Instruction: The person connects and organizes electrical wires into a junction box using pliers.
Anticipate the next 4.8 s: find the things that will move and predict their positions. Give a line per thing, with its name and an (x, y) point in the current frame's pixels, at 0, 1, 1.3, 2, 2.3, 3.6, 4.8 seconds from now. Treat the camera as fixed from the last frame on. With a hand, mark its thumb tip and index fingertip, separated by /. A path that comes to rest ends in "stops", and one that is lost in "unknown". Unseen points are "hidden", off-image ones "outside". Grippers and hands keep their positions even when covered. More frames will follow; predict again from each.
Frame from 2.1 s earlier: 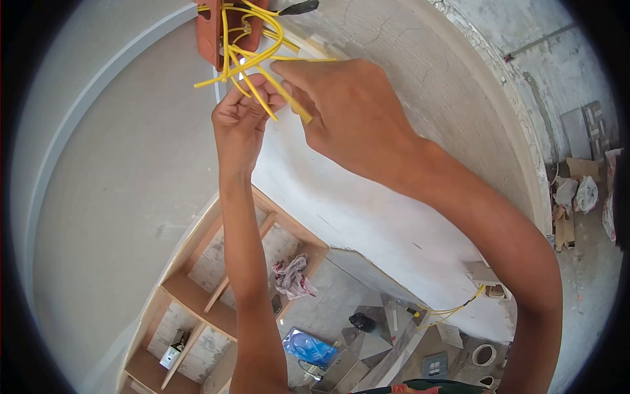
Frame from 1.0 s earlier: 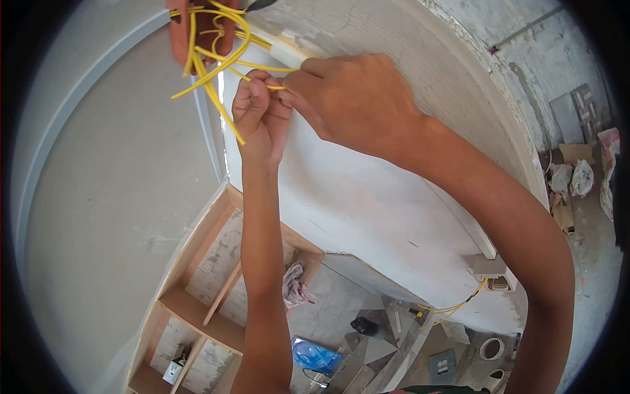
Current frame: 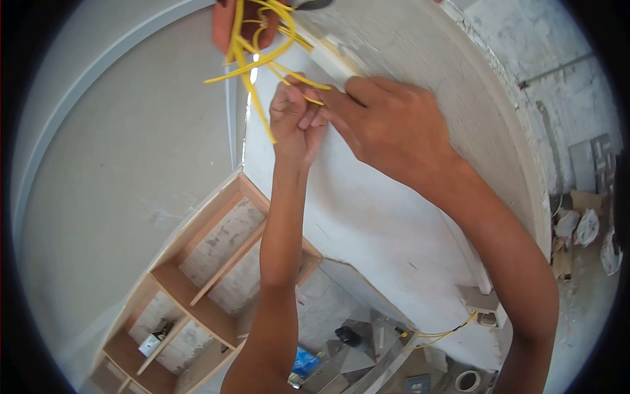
thin yellow electrical wire: (285, 82) hidden hidden (236, 69) (247, 52) (289, 79) (285, 89)
left hand: (285, 91)/(296, 78) (295, 371)/(284, 368) (184, 353)/(178, 346) (224, 83)/(263, 63) (220, 57)/(263, 41) (271, 70)/(294, 57) (266, 84)/(285, 77)
right hand: (347, 119)/(348, 108) (353, 128)/(350, 128) (356, 130)/(355, 129) (455, 332)/(461, 334) outside outside (382, 230)/(395, 185)

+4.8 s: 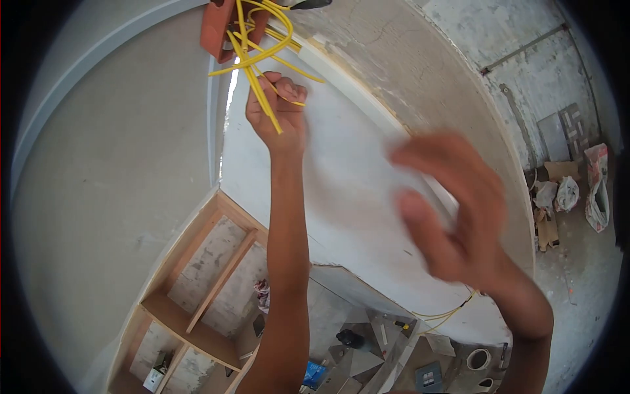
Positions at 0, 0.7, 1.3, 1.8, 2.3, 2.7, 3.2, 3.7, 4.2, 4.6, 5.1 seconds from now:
thin yellow electrical wire: (274, 89) (272, 86) (263, 82) (269, 86) (261, 73) (269, 77) (277, 68) (254, 70) hidden hidden hidden
thick yellow electrical wire: (291, 66) (284, 81) (282, 84) (292, 76) (315, 41) (312, 49) hidden hidden hidden hidden hidden
left hand: (255, 84)/(274, 77) (255, 84)/(273, 68) (257, 82)/(270, 69) (258, 86)/(271, 75) (263, 83)/(260, 71) (261, 81)/(269, 64) (275, 76)/(293, 56) (265, 82)/(266, 64) (225, 111)/(220, 90) unknown
right hand: (403, 200)/(406, 158) (336, 105)/(339, 96) (342, 105)/(343, 96) (342, 103)/(340, 89) (327, 72)/(330, 63) (314, 81)/(322, 66) (318, 98)/(333, 93) (286, 102)/(317, 117) (236, 143)/(265, 150) unknown

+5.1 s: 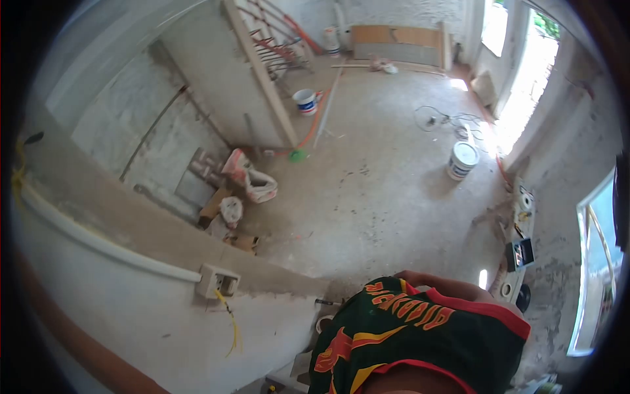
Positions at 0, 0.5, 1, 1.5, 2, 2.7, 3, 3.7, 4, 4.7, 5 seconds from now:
red and black wire stripper pliers: hidden hidden hidden hidden hidden hidden hidden (318, 157) (276, 184) (47, 139) (31, 160)
right hand: (395, 289)/(391, 284) (388, 280)/(385, 280) (383, 287)/(380, 282) (384, 290)/(381, 287) (383, 286)/(380, 283) (388, 271)/(380, 265) (379, 252)/(373, 246) (331, 170)/(317, 160) (290, 194)/(266, 181) (53, 187)/(47, 165) (29, 194)/(34, 188)

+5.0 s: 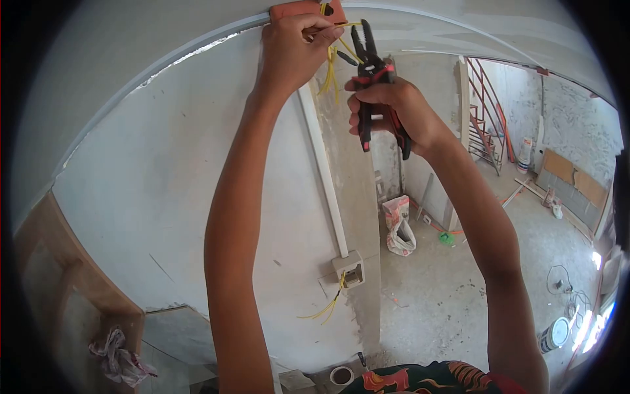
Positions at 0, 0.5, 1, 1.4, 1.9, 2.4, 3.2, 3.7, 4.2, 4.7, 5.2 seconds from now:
red and black wire stripper pliers: (375, 77) (363, 64) (359, 59) (359, 61) (361, 62) (354, 61) (350, 64) (398, 83) (420, 82) (369, 64) (390, 67)
thin yellow electrical wire: (345, 25) (338, 26) (338, 26) (336, 28) (335, 27) (324, 27) (325, 31) (294, 42) (312, 42) hidden hidden
left hand: (341, 27)/(331, 25) (337, 24)/(332, 22) (333, 31)/(328, 25) (331, 31)/(327, 25) (332, 40)/(326, 39) (336, 46)/(327, 35) (340, 48)/(319, 38) (320, 45)/(290, 54) (308, 63)/(307, 52) (337, 50)/(356, 29) (349, 58)/(339, 49)
right hand: (362, 91)/(351, 89) (348, 76)/(339, 76) (343, 80)/(338, 74) (345, 84)/(342, 76) (355, 81)/(357, 70) (347, 82)/(346, 78) (337, 82)/(337, 79) (381, 84)/(379, 80) (378, 81)/(369, 79) (321, 71)/(322, 61) (333, 59)/(333, 57)

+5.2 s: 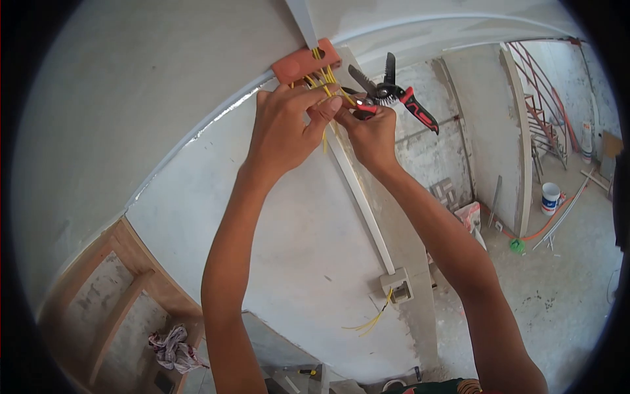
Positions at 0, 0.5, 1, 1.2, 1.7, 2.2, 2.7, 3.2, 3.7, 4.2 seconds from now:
red and black wire stripper pliers: (388, 96) (403, 95) (443, 55) (407, 43) (446, 36) (502, 172) (409, 112) (388, 103) (392, 100) (394, 93)
thick yellow electrical wire: (328, 93) (303, 81) (365, 71) (360, 72) (344, 55) (363, 64) (362, 66) (357, 71) (359, 69) (350, 74)
left hand: (336, 105)/(330, 95) (313, 88)/(308, 89) (355, 74)/(358, 69) (356, 79)/(358, 73) (338, 65)/(339, 72) (352, 75)/(351, 78) (356, 75)/(356, 73) (350, 78)/(348, 86) (351, 78)/(347, 87) (367, 89)/(346, 97)
right hand: (330, 105)/(333, 100) (356, 101)/(350, 107) (389, 73)/(391, 56) (373, 69)/(374, 61) (411, 72)/(426, 71) (497, 174)/(492, 168) (412, 145)/(392, 117) (387, 131)/(373, 115) (384, 125)/(381, 115) (392, 114)/(400, 111)

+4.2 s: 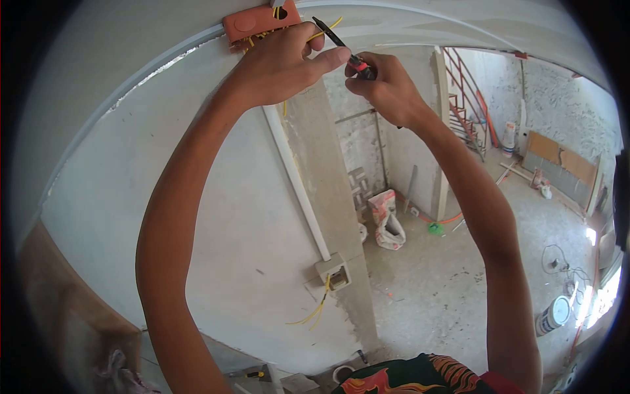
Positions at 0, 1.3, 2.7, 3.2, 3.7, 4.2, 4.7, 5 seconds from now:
red and black wire stripper pliers: (356, 63) (363, 76) (335, 78) (412, 142) (461, 368) (460, 373) (444, 382) (430, 384)
thick yellow electrical wire: (321, 33) (315, 19) (307, 28) (314, 35) hidden hidden hidden hidden
left hand: (335, 51)/(306, 59) (304, 32)/(306, 45) (336, 47)/(289, 55) (348, 88)/(322, 22) (409, 346)/(411, 340) (439, 366)/(438, 365) (421, 377)/(430, 376) (425, 373)/(425, 374)
right hand: (352, 83)/(357, 82) (353, 91)/(355, 89) (324, 96)/(320, 90) (408, 147)/(394, 144) (456, 366)/(463, 365) (458, 376)/(458, 376) (448, 386)/(447, 383) (431, 391)/(431, 387)

